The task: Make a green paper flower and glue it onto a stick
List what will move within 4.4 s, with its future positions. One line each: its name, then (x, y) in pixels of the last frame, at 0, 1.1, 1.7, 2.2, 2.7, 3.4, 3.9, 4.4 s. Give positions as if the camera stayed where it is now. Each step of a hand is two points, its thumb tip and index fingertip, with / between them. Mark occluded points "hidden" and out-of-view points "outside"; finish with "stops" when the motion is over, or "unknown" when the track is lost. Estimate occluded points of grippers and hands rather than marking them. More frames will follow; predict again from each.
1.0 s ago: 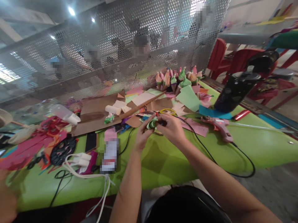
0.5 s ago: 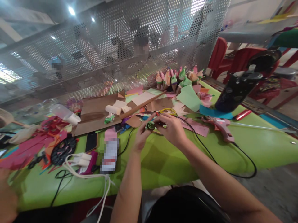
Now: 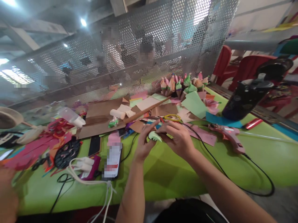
rolled green paper flower: (155, 136) (157, 135) (160, 130) (159, 129) (159, 129) (159, 134) (155, 130) (155, 132)
right hand: (159, 133)/(155, 135) (162, 133)/(158, 133) (164, 130)/(163, 132) (165, 131)/(162, 131) stops

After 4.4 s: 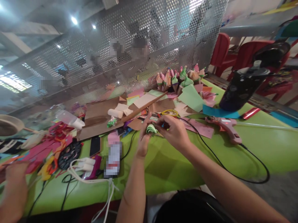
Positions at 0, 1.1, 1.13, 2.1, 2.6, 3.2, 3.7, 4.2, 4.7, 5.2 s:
rolled green paper flower: (151, 129) (155, 131) (155, 131) (152, 126) (147, 123) (148, 122) (149, 125) (149, 125) (155, 128) (156, 129)
right hand: (156, 126)/(156, 127) (157, 124)/(157, 127) (157, 124)/(157, 127) (158, 124)/(156, 124) (152, 130)/(150, 130) (154, 128)/(153, 130) (158, 125)/(154, 126) (156, 123)/(159, 128) (158, 125)/(157, 126) (165, 129)/(155, 125)

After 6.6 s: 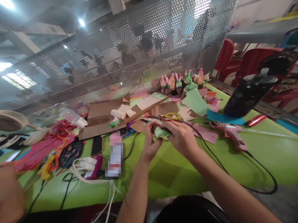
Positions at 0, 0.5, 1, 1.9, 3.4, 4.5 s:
left hand: (164, 136)/(157, 125) (163, 137)/(158, 125) (163, 139)/(158, 124) (163, 136)/(163, 128) (165, 143)/(164, 130) (159, 134)/(156, 127)
right hand: (169, 132)/(161, 129) (168, 132)/(161, 130) (168, 132)/(160, 128) (165, 132)/(167, 133) (167, 134)/(163, 132) (164, 133)/(156, 132)

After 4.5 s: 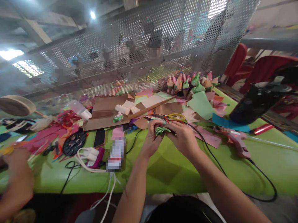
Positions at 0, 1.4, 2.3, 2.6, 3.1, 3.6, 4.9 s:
rolled green paper flower: (161, 130) (158, 127) (159, 137) (160, 138) stops
pink hot glue gun: (236, 138) (236, 138) (245, 139) (209, 130) (186, 132) (183, 136) (182, 138)
left hand: (163, 132)/(159, 125) (161, 126)/(157, 126) (161, 138)/(158, 136) (162, 139)/(160, 138) stops
right hand: (167, 131)/(159, 130) (227, 136)/(225, 131) (240, 145)/(235, 147) (200, 145)/(199, 140) (182, 140)/(186, 145) (179, 142)/(183, 146) (179, 142)/(189, 147)

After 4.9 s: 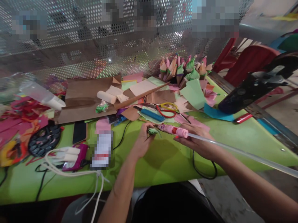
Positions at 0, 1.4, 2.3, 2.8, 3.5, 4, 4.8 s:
pink hot glue gun: (175, 131) (176, 130) (177, 132) (175, 131) (174, 129) (184, 130) (228, 127)
right hand: (173, 136)/(182, 139) (174, 136)/(180, 140) (175, 139)/(180, 141) (174, 137)/(178, 140) (172, 136)/(177, 139) (180, 137)/(183, 141) (221, 128)/(232, 142)

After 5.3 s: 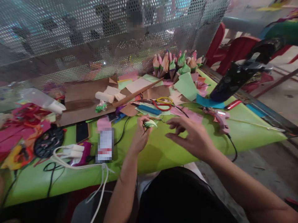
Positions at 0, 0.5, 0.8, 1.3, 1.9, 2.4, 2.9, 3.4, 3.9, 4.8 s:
right hand: (167, 133)/(167, 125) (159, 127)/(154, 126) (159, 126)/(154, 127) (159, 122)/(154, 123) (159, 125)/(160, 125) (153, 121)/(156, 127) (154, 123)/(156, 125) (154, 124)/(154, 125) (154, 120)/(155, 124) (156, 122)/(155, 124)

